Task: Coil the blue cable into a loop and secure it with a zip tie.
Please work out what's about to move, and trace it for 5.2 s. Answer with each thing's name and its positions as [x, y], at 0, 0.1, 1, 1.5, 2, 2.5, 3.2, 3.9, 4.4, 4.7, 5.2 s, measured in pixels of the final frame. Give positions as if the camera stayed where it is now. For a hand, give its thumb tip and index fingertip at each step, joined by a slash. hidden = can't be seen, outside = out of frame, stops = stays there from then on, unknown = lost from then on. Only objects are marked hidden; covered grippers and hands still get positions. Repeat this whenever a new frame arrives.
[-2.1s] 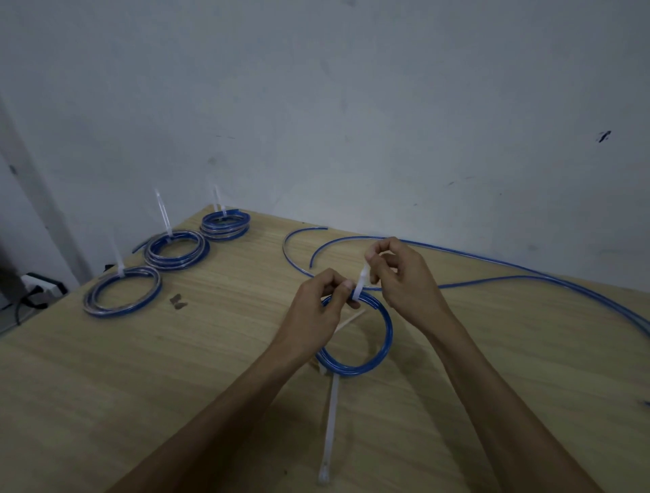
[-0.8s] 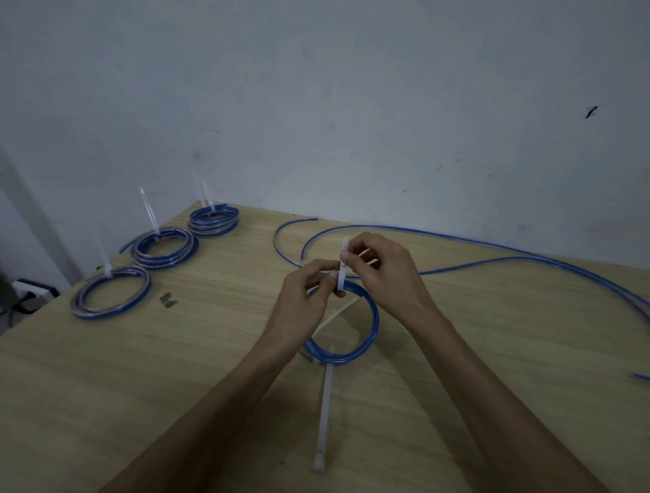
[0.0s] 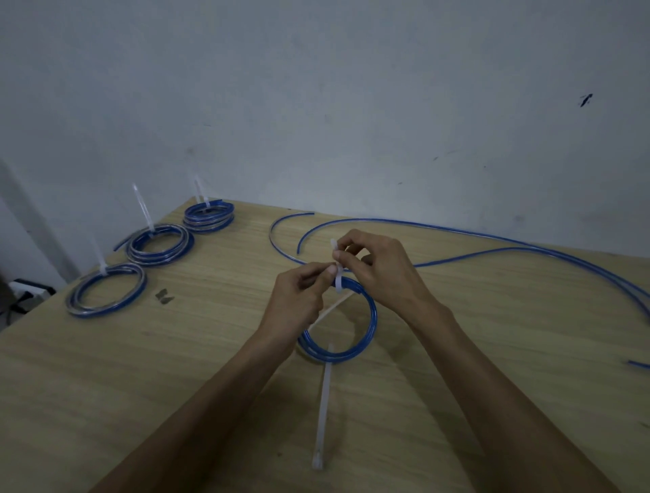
coiled blue cable: [337, 320] [336, 321] [351, 328] [353, 325] [342, 317] [350, 320] [216, 273] [119, 284] [114, 284] [103, 282] [103, 282]
white zip tie: [337, 267] [339, 269] [347, 264] [351, 258] [340, 251] [349, 250] [178, 212] [69, 263] [55, 262] [68, 266] [68, 266]
left hand: [333, 267]/[343, 265] [334, 267]/[342, 270] [341, 274]/[353, 283] [352, 271]/[354, 284] [332, 254]/[341, 278] [342, 263]/[351, 279] [165, 232]/[187, 242] [65, 268]/[73, 273] [69, 265]/[77, 267] [145, 247]/[150, 249] [310, 274]/[328, 262]
right hand: [333, 249]/[334, 254] [334, 249]/[333, 253] [339, 248]/[340, 259] [347, 238]/[346, 250] [337, 237]/[334, 243] [346, 240]/[345, 251] [234, 249]/[221, 247] [128, 253]/[132, 255] [137, 251]/[143, 261] [194, 250]/[195, 260] [369, 279]/[364, 286]

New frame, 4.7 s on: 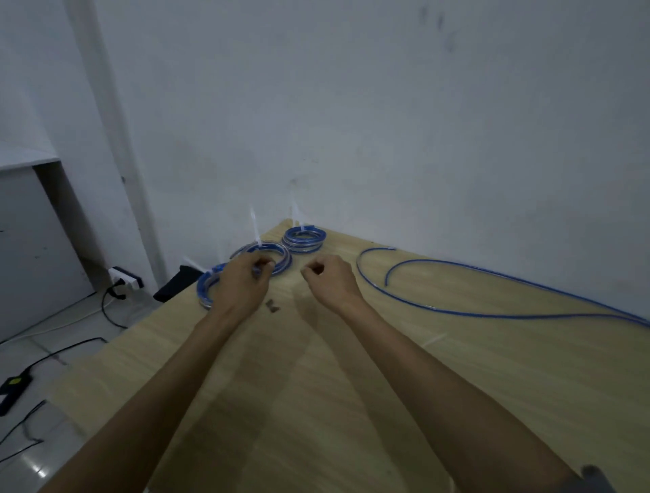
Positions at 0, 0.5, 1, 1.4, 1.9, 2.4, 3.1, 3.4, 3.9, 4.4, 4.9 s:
long blue cable: [548, 316] [548, 316] [548, 316] [617, 295] [631, 305] [620, 310] [590, 347] [588, 324] [519, 279] [470, 271] [474, 281]
left hand: [269, 262]/[271, 263] [401, 307]/[418, 299] [444, 297]/[443, 299] [437, 269]/[439, 270] [473, 262]/[467, 270] [433, 213]/[442, 224] [458, 250]/[453, 262] [450, 255]/[440, 276] [494, 251]/[459, 281] [453, 248]/[421, 272] [476, 270]/[433, 287]
right hand: [307, 269]/[305, 279] [464, 322]/[458, 328] [471, 315]/[461, 294] [529, 281]/[526, 275] [506, 272]/[510, 272] [548, 274]/[556, 257] [456, 317]/[448, 293] [478, 294]/[481, 292] [510, 277]/[523, 263] [489, 271]/[485, 272] [503, 272]/[507, 280]

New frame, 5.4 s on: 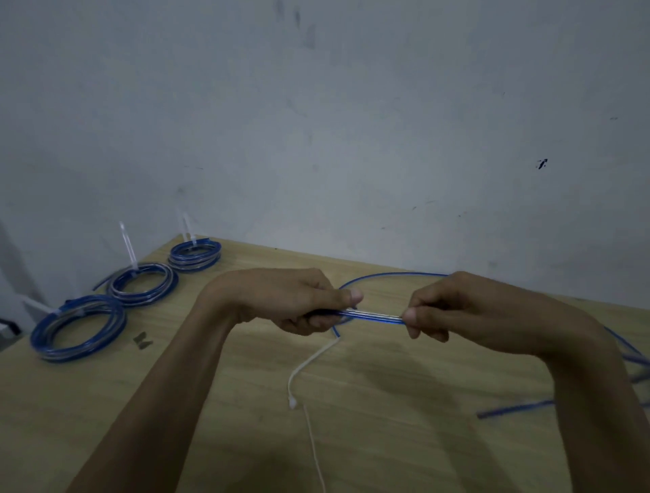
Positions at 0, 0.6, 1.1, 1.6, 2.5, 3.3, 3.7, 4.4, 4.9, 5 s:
long blue cable: [366, 316] [333, 244] [298, 249] [340, 275] [320, 231] [334, 249] [347, 266] [364, 300] [345, 307] [349, 309]
left hand: [361, 288]/[312, 313] [310, 198]/[303, 229] [268, 195]/[280, 213] [350, 255]/[337, 291] [284, 199]/[282, 224] [322, 207]/[349, 233] [344, 230]/[347, 275] [366, 246]/[343, 284] [352, 230]/[347, 284] [353, 233]/[352, 285]
right hand: [399, 311]/[415, 339] [384, 260]/[376, 238] [348, 328]/[329, 294] [346, 290]/[370, 285] [398, 255]/[403, 232] [326, 295]/[326, 295] [337, 278]/[346, 292] [367, 263]/[364, 247] [359, 274]/[356, 254] [361, 276]/[357, 274]

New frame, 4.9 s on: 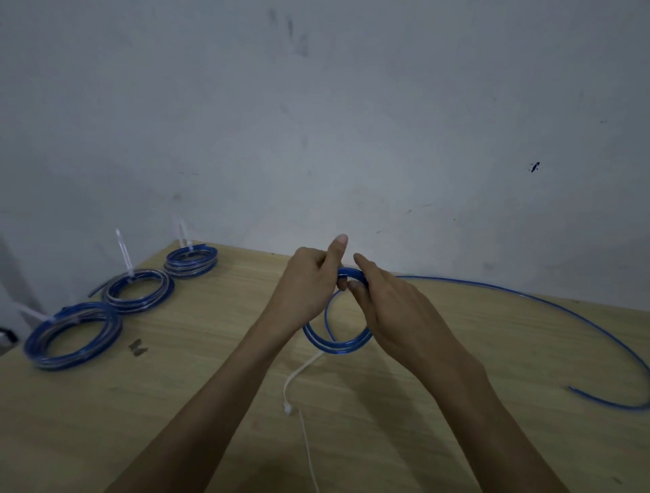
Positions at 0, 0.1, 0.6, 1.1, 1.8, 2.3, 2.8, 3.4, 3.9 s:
long blue cable: [339, 311] [343, 313] [306, 343] [266, 350] [289, 341] [292, 353] [282, 332] [290, 343] [288, 343]
white zip tie: [311, 465] [311, 465] [311, 465] outside [323, 360] [310, 351] [275, 307] [299, 304] [298, 310]
left hand: [345, 235]/[341, 288] [346, 237]/[346, 289] [299, 284]/[298, 317] [252, 296]/[254, 333] [267, 297]/[277, 327] [283, 308]/[302, 330] [254, 298]/[270, 297] [289, 311]/[304, 300] [291, 313]/[304, 300]
right hand: [352, 278]/[350, 258] [354, 280]/[351, 278] [309, 310]/[325, 313] [293, 444]/[325, 427] [309, 327]/[306, 348] [302, 323]/[309, 325] [305, 310]/[296, 305] [307, 300]/[301, 301] [302, 305]/[298, 305]

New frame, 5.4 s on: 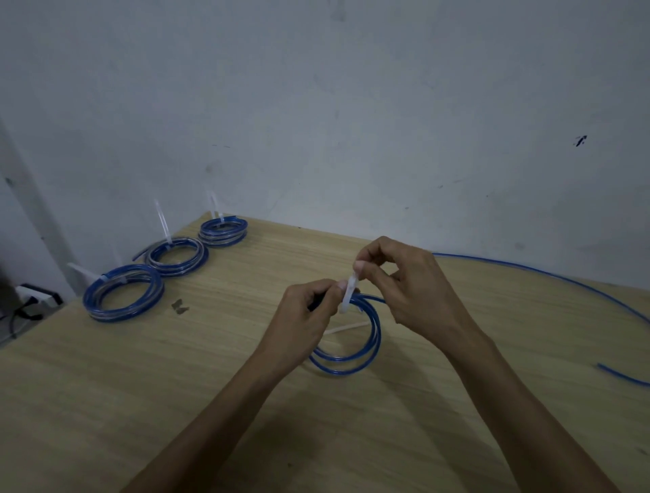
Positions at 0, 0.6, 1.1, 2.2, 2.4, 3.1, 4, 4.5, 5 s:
long blue cable: [345, 334] [354, 352] [375, 363] [358, 348] [355, 345] [348, 338] [94, 349] [71, 362] [53, 361]
white zip tie: [349, 291] [362, 298] [387, 283] [359, 269] [360, 266] [348, 259] [43, 296] [22, 319] [27, 318]
left hand: [344, 281]/[362, 296] [362, 290]/[375, 285] [386, 314]/[393, 324] [356, 288]/[363, 300] [358, 287]/[363, 301] [342, 282]/[348, 299] [23, 317]/[48, 325] [11, 339]/[10, 334] [186, 287]/[193, 280]
right hand: [360, 261]/[358, 266] [355, 267]/[357, 270] [394, 233]/[391, 239] [356, 267]/[353, 283] [358, 262]/[354, 278] [343, 256]/[339, 272] [80, 312]/[93, 324] [62, 328]/[76, 339] [219, 282]/[226, 295]

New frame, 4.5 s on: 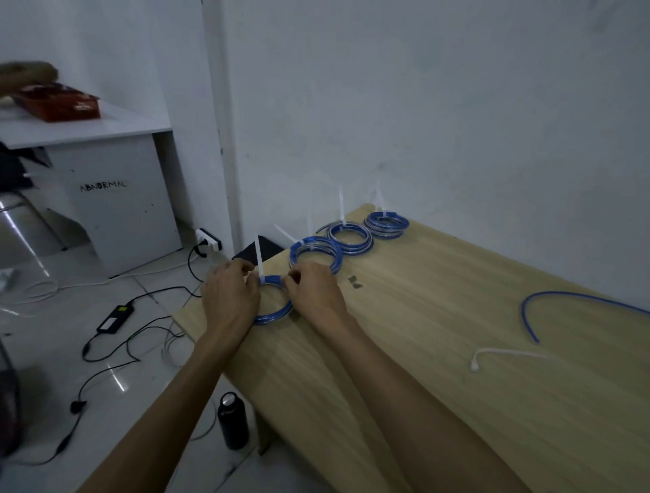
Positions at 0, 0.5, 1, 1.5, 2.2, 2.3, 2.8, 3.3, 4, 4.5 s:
long blue cable: [635, 307] [635, 307] [635, 307] outside outside outside outside outside outside outside
left hand: [253, 271]/[251, 267] [382, 268]/[386, 265] [510, 323]/[537, 318] [609, 321]/[605, 324] outside outside outside [627, 219]/[634, 244] outside outside
right hand: [286, 274]/[289, 285] [413, 272]/[412, 285] [575, 317]/[571, 331] outside outside outside outside [642, 320]/[636, 305] outside outside

